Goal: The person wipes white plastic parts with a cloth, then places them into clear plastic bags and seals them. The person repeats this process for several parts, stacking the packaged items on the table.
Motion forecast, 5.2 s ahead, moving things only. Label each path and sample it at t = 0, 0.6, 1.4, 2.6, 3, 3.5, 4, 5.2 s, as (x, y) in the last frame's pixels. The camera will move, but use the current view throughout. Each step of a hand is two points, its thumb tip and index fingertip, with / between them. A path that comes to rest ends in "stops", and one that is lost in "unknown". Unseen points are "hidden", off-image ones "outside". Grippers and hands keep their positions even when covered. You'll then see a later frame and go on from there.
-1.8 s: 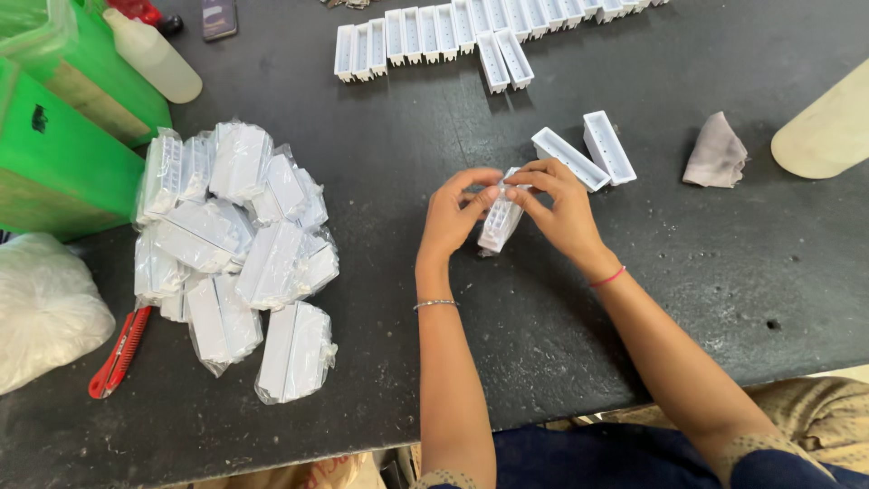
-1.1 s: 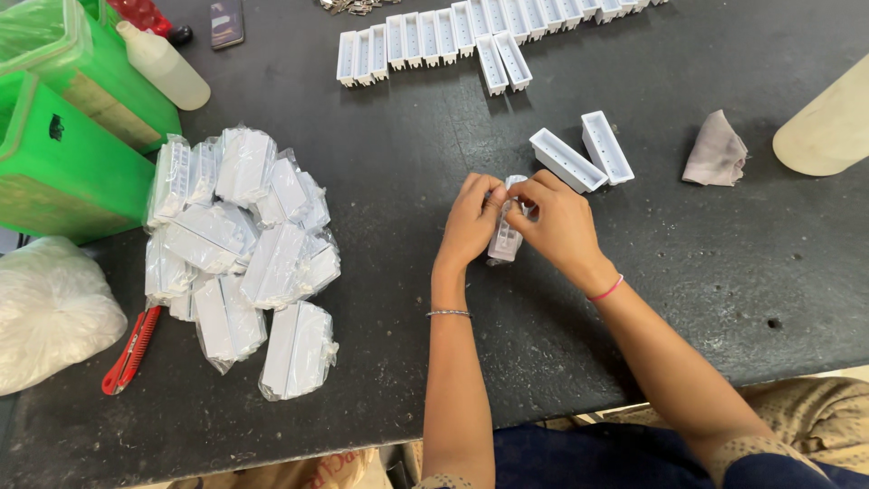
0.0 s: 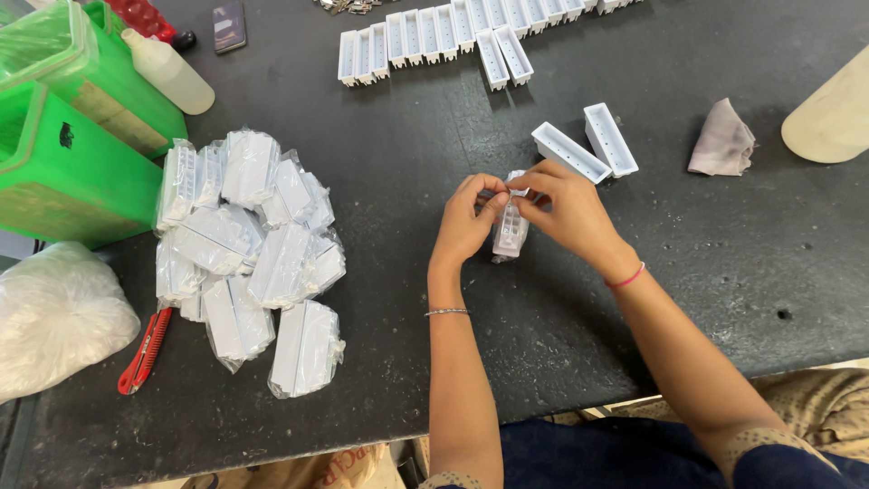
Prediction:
left hand: (507, 196)/(504, 194) (513, 195)/(506, 195) (512, 189)/(511, 191) (502, 213)/(500, 198) (496, 206)/(507, 191) (491, 203)/(506, 191) (492, 193)/(497, 190) (505, 193)/(507, 184)
right hand: (515, 203)/(514, 187) (518, 207)/(520, 195) (520, 194)/(524, 189) (531, 190)/(527, 193) (529, 189)/(522, 185) (515, 224)/(519, 205) (523, 200)/(527, 191) (522, 191)/(523, 181)

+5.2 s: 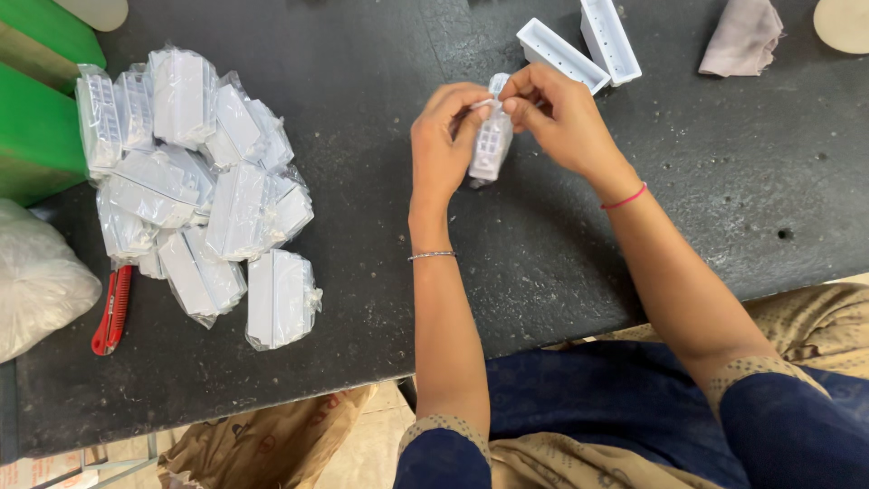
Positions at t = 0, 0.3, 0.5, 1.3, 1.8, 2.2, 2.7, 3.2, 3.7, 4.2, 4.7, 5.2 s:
clear plastic bag: (492, 134) (488, 140) (490, 137) (494, 141) (487, 124) (491, 128) (480, 123) (470, 123) (495, 127) (493, 135) (494, 136) (498, 144)
left hand: (485, 109)/(486, 96) (481, 101)/(482, 93) (474, 94)/(475, 87) (477, 92)/(479, 88) (462, 111)/(459, 93) (482, 122)/(476, 110) (460, 102)/(455, 102) (445, 99)/(440, 103) (481, 103)/(485, 85) (481, 109)/(474, 103) (475, 118)/(485, 110) (492, 104)/(486, 109)
right hand: (504, 105)/(505, 92) (490, 121)/(493, 95) (491, 112)/(496, 107) (492, 140)/(494, 117) (496, 119)/(511, 112) (502, 117)/(517, 113) (491, 117)/(509, 114) (483, 120)/(502, 116) (497, 114)/(515, 106) (487, 123)/(491, 108) (498, 121)/(498, 106) (498, 127)/(498, 114)

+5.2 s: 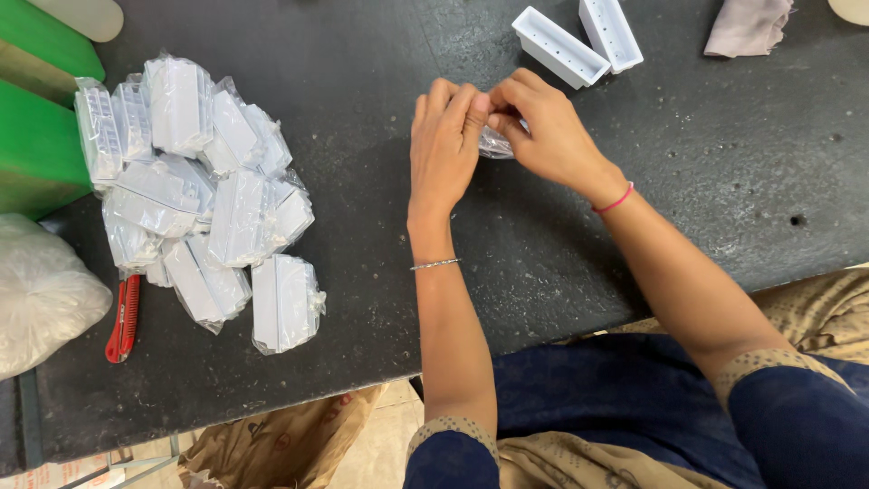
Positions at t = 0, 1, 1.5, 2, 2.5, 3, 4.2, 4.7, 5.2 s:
clear plastic bag: (496, 139) (503, 122) (461, 114) (482, 125) (501, 133) (489, 137) (490, 122) (466, 120) (470, 131)
left hand: (487, 97)/(482, 103) (485, 116)/(474, 104) (409, 93)/(408, 101) (453, 92)/(449, 94) (512, 130)/(486, 105) (487, 101)/(472, 101) (492, 120)/(488, 93) (415, 96)/(411, 99) (432, 90)/(427, 95)
right hand: (495, 120)/(495, 107) (530, 63)/(528, 60) (521, 84)/(527, 83) (488, 114)/(489, 88) (503, 90)/(514, 96) (490, 106)/(498, 86) (516, 104)/(522, 89) (503, 120)/(512, 109) (485, 121)/(497, 109)

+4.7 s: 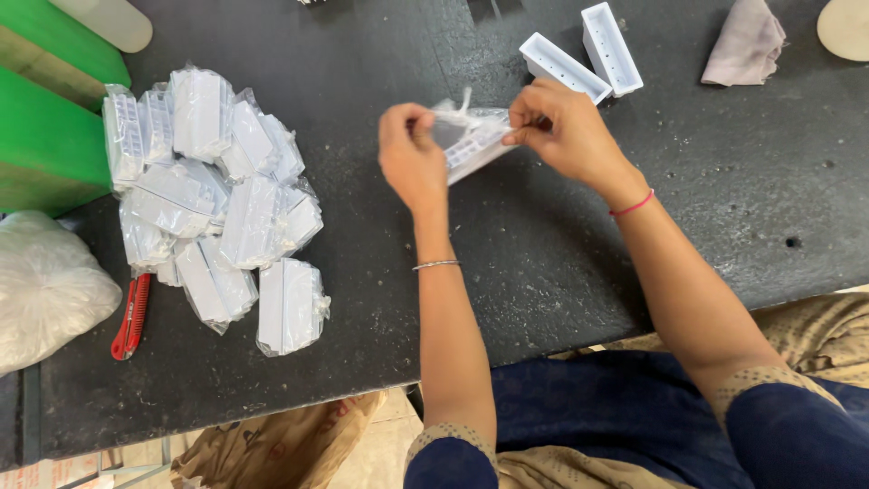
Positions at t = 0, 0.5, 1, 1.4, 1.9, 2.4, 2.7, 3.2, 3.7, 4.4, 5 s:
clear plastic bag: (474, 137) (477, 147) (494, 152) (476, 141) (486, 141) (506, 135) (504, 124) (497, 125) (520, 134) (414, 115) (439, 109)
white plastic tray: hidden hidden hidden hidden hidden hidden (479, 140) (468, 140) (492, 144) (528, 91) (540, 78)
white plastic tray: hidden hidden hidden hidden hidden hidden (467, 143) (456, 142) (476, 143) (393, 151) (414, 146)
left hand: (426, 113)/(422, 116) (442, 107)/(438, 112) (518, 134)/(490, 109) (433, 143)/(426, 121) (470, 131)/(453, 129) (439, 112)/(424, 98) (465, 128)/(455, 85) (444, 99)/(451, 102) (460, 97)/(471, 98) (341, 134)/(362, 127) (364, 130)/(390, 120)
right hand: (509, 138)/(518, 128) (493, 138)/(504, 128) (502, 129)/(513, 118) (523, 126)/(529, 107) (515, 132)/(518, 122) (500, 173)/(493, 107) (539, 99)/(520, 80) (563, 73)/(536, 75) (522, 119)/(517, 100) (539, 91)/(559, 55) (553, 116)/(567, 115)

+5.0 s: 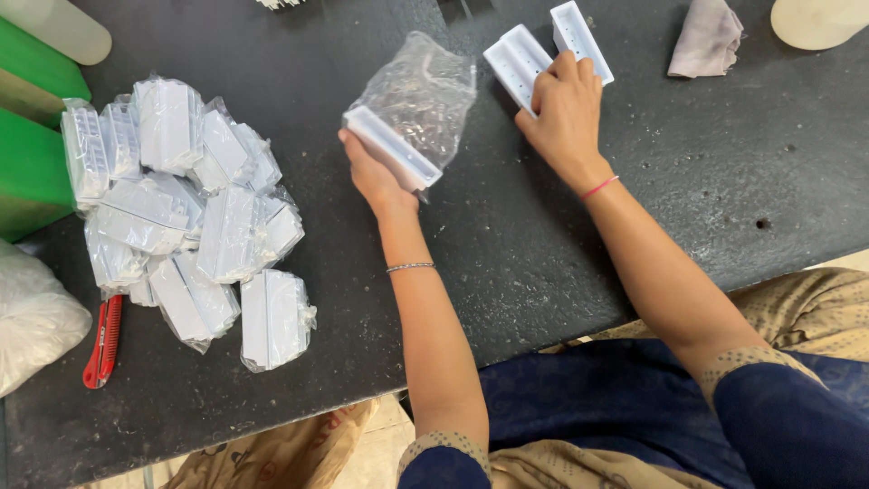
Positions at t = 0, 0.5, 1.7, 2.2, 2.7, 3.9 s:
clear plastic bag: (414, 111) (457, 116) (495, 144) (476, 136) (486, 142) (420, 124)
white plastic tray: (391, 149) (425, 143) (459, 155) (450, 144) (457, 148) (502, 92)
left hand: (340, 135)/(366, 125) (374, 119)/(409, 109) (446, 109)/(438, 123) (409, 111)/(408, 94) (437, 110)/(435, 115) (355, 137)/(353, 133)
right hand: (527, 114)/(541, 112) (526, 67)/(535, 66) (479, 149)/(470, 111) (474, 164)/(464, 99) (474, 168)/(465, 121) (504, 111)/(515, 68)

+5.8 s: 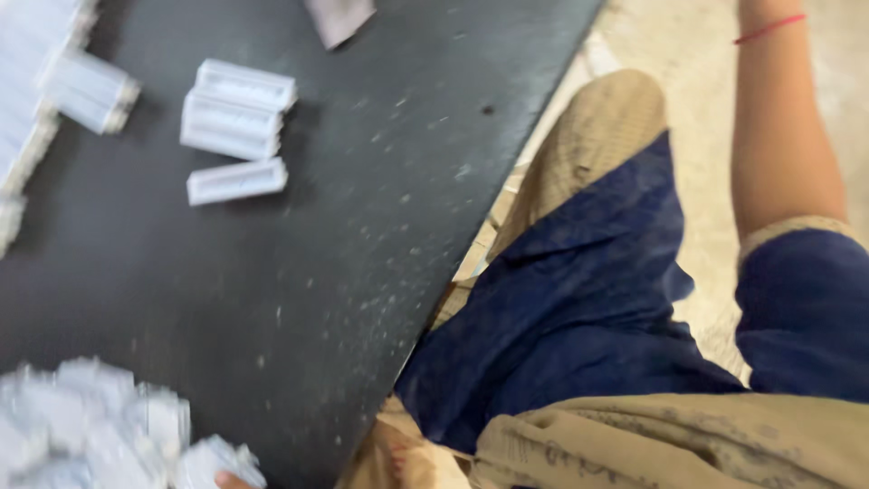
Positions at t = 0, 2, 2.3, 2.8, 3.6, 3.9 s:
white plastic tray: (236, 181) (236, 181) (236, 181) (236, 181) (221, 177) (208, 145)
bagged pack of white plastic trays: hidden (208, 328) (208, 278) (219, 285) (200, 268) (218, 247)

